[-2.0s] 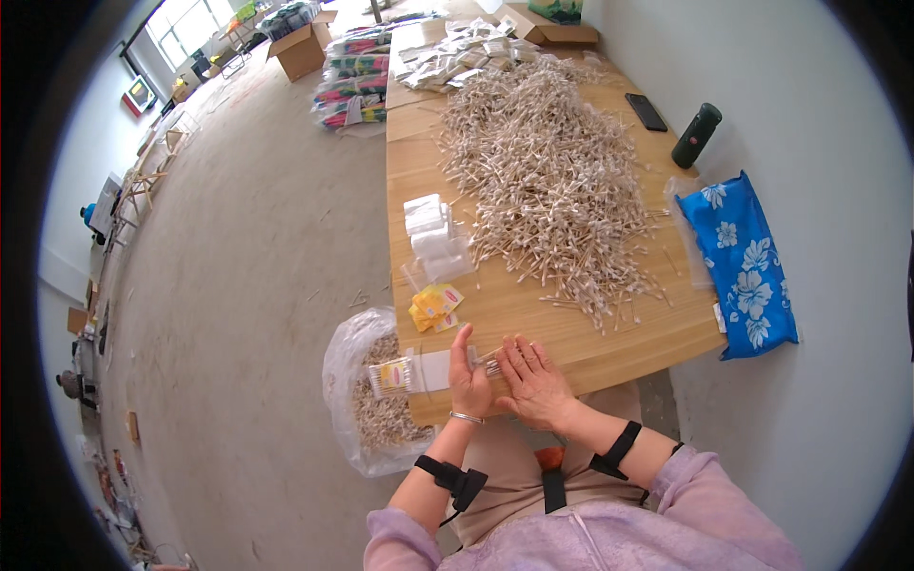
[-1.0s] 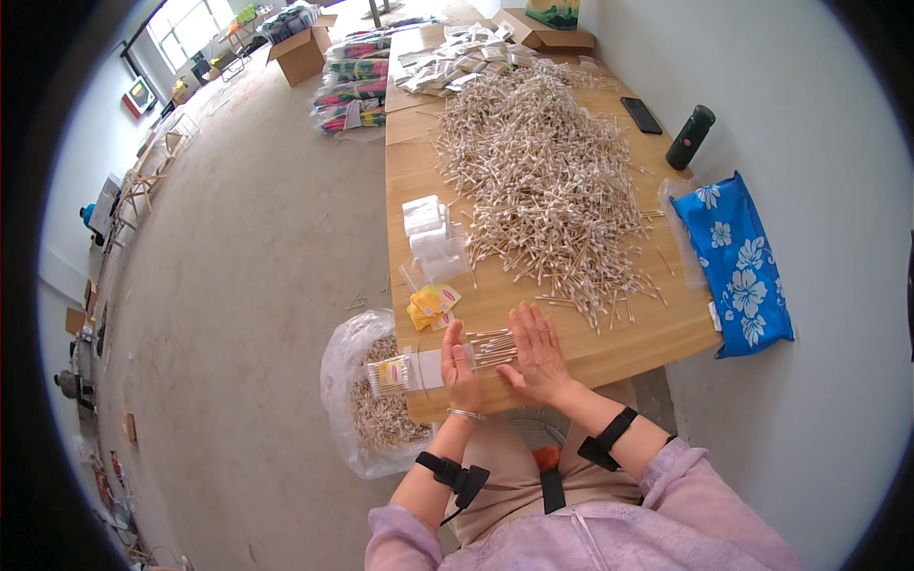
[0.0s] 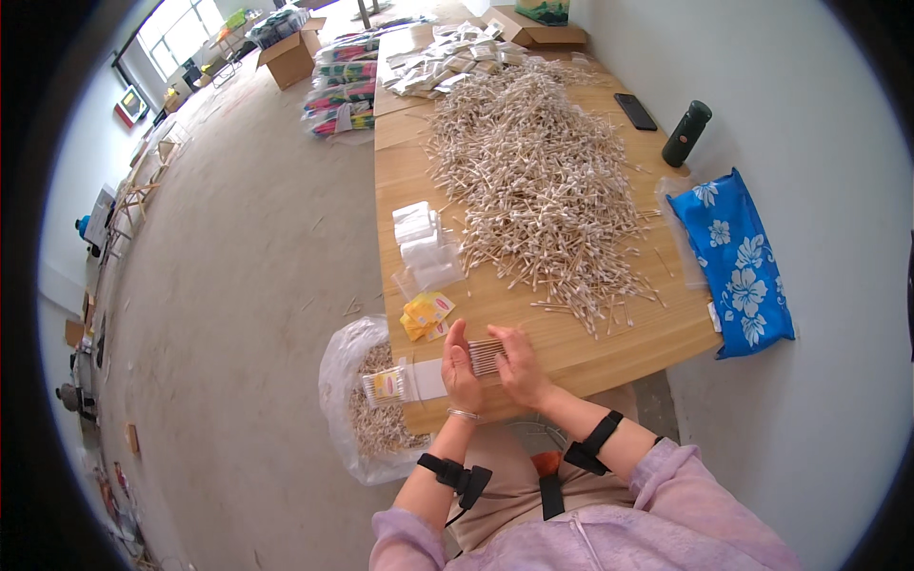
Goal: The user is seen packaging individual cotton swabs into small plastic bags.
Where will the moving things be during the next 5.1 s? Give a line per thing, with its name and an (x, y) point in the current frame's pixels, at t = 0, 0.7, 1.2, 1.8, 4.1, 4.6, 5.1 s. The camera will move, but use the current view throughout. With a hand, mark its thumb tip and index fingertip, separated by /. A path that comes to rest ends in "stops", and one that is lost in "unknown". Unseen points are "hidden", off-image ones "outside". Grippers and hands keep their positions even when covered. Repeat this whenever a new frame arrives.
right hand: (502, 355)/(496, 326) (493, 330)/(492, 327) (514, 329)/(509, 325) (500, 331)/(496, 328) (533, 333)/(528, 329) stops

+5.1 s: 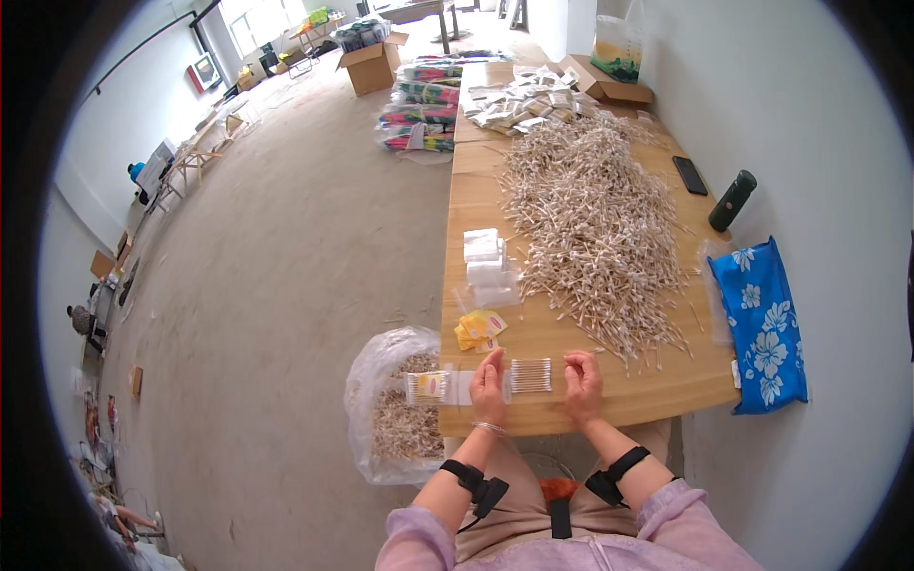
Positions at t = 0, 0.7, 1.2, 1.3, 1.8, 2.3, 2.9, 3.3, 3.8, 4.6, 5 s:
left hand: (488, 364)/(495, 350) (502, 366)/(493, 346) (540, 392)/(530, 358) (540, 393)/(529, 358) (544, 391)/(530, 356) (543, 391)/(528, 355) (493, 364)/(492, 344) stops
right hand: (570, 368)/(568, 362) (578, 358)/(579, 342) (587, 354)/(586, 350) (586, 350)/(586, 345) (574, 387)/(575, 379) (572, 383)/(572, 379) (559, 369)/(559, 347) (546, 366)/(540, 361) (550, 367)/(542, 355) (592, 357)/(596, 349) (568, 344)/(570, 340)

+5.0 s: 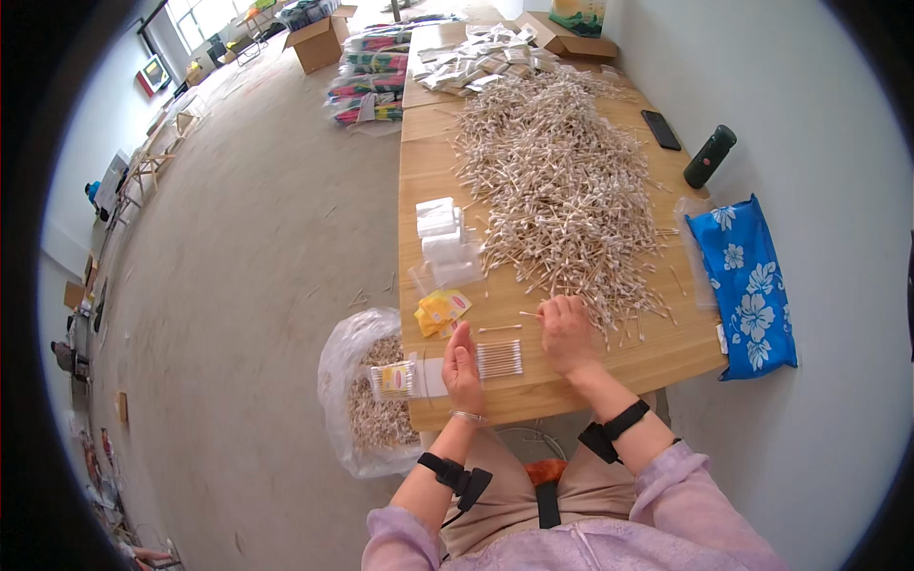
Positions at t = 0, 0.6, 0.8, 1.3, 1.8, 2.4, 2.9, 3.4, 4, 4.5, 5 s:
right hand: (542, 317)/(543, 313) (510, 336)/(505, 332) (528, 328)/(521, 321) (528, 335)/(526, 329) (510, 351)/(504, 331) (513, 345)/(503, 326) (513, 347)/(514, 319) (489, 381)/(508, 331) stops

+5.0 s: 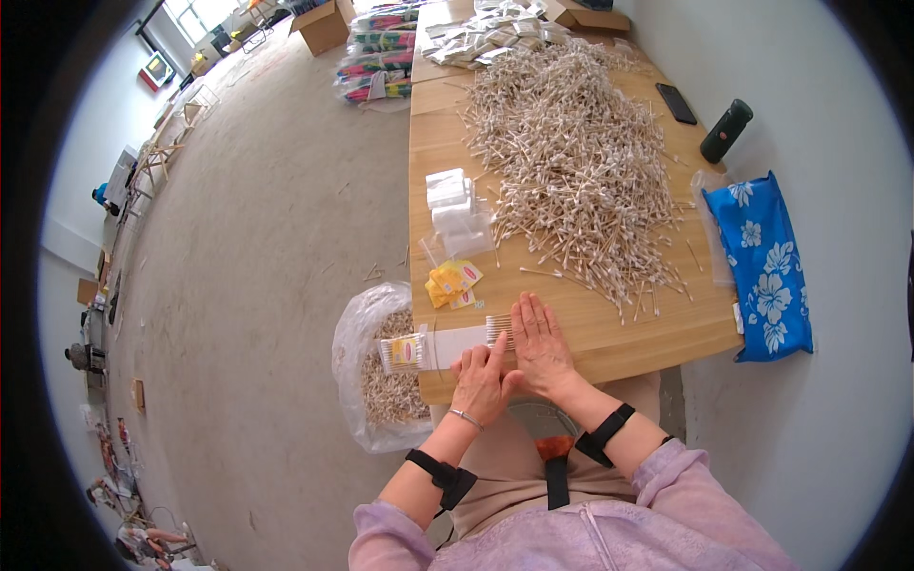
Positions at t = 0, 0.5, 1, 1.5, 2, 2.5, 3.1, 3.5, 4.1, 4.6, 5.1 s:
row of cotton swabs: (503, 331) (505, 332) (506, 333) (507, 332) (508, 336) (494, 340) (456, 349) (453, 351) (442, 352) (434, 353) (432, 350)
left hand: (520, 374)/(502, 337) (519, 367)/(500, 329) (520, 360)/(501, 326) (505, 352)/(496, 316) (503, 351)/(497, 323) (477, 333)/(467, 309) (423, 333)/(425, 313) (419, 344)/(410, 319) (392, 341)/(401, 327) (391, 341)/(400, 328) (376, 336)/(388, 320)
right hand: (503, 360)/(518, 304) (504, 359)/(519, 304) (506, 357)/(519, 304) (505, 357)/(519, 304) (502, 366)/(519, 313) (490, 368)/(510, 317) (454, 371)/(470, 324) (451, 379)/(468, 328) unknown

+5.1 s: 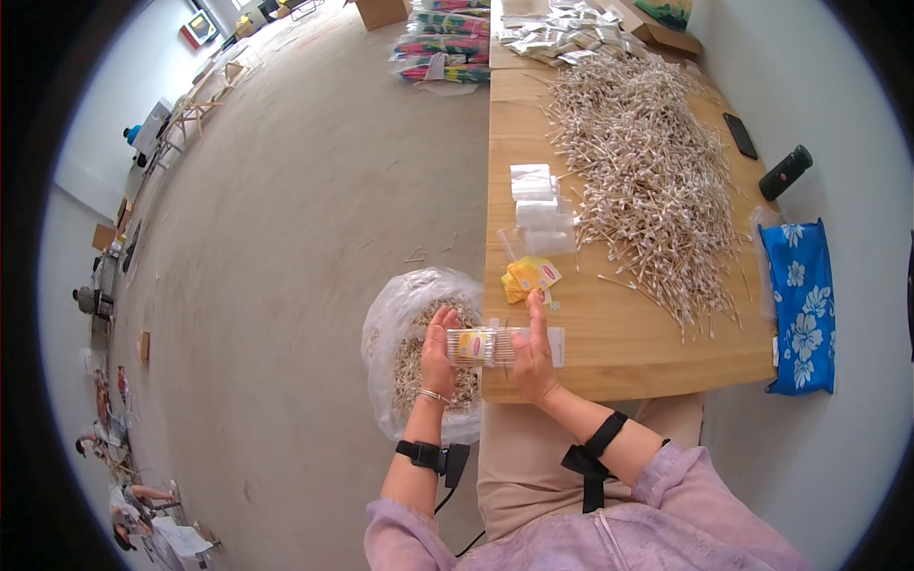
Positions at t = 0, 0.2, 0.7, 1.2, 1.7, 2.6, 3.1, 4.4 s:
small clear plastic bag with yellow label: (470, 345) (475, 346) (476, 345) (475, 346) (467, 345) (466, 348) (467, 346) (431, 347)
left hand: (435, 323)/(446, 308) (445, 325)/(458, 310) (456, 323)/(469, 311) (468, 355)/(476, 359) (479, 343)/(478, 343) (484, 348)/(481, 346) (478, 354)/(474, 349) (412, 334)/(425, 334)
right hand: (513, 337)/(533, 295) (506, 338)/(517, 299) (480, 340)/(489, 302) (489, 337)/(488, 306) (483, 338)/(477, 312) (472, 336)/(469, 317) (477, 333)/(473, 316) (443, 330)/(460, 297)

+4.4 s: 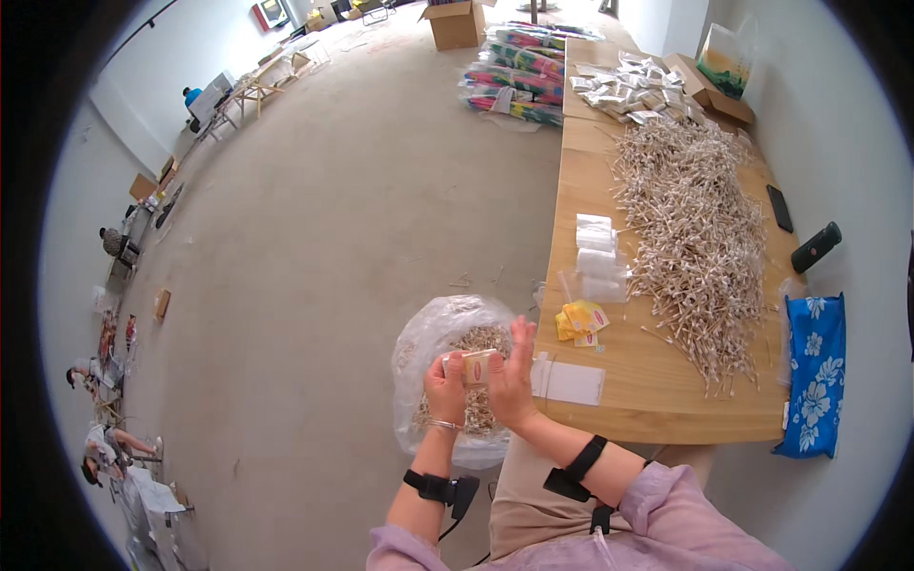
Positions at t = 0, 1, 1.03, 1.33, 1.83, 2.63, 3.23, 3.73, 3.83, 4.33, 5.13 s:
small clear plastic bag with yellow label: (477, 368) (603, 444) (603, 445) (579, 411) (585, 415) (580, 402) (587, 398) (593, 396) (592, 396) stops
left hand: (459, 353)/(470, 356) (618, 438)/(622, 427) (618, 440)/(624, 429) (597, 425)/(603, 408) (593, 429)/(600, 415) (595, 414)/(598, 402) (585, 394)/(585, 393) (587, 399)/(585, 385) (588, 398)/(588, 387) (585, 399)/(581, 383) (576, 396)/(576, 386)
right hand: (492, 354)/(511, 326) (589, 415)/(581, 394) (587, 416)/(578, 396) (601, 418)/(598, 402) (610, 421)/(617, 421) (596, 404)/(597, 399) (595, 395)/(595, 395) (603, 398)/(600, 390) (601, 398)/(599, 393) (600, 397)/(602, 389) (607, 402)/(601, 395)

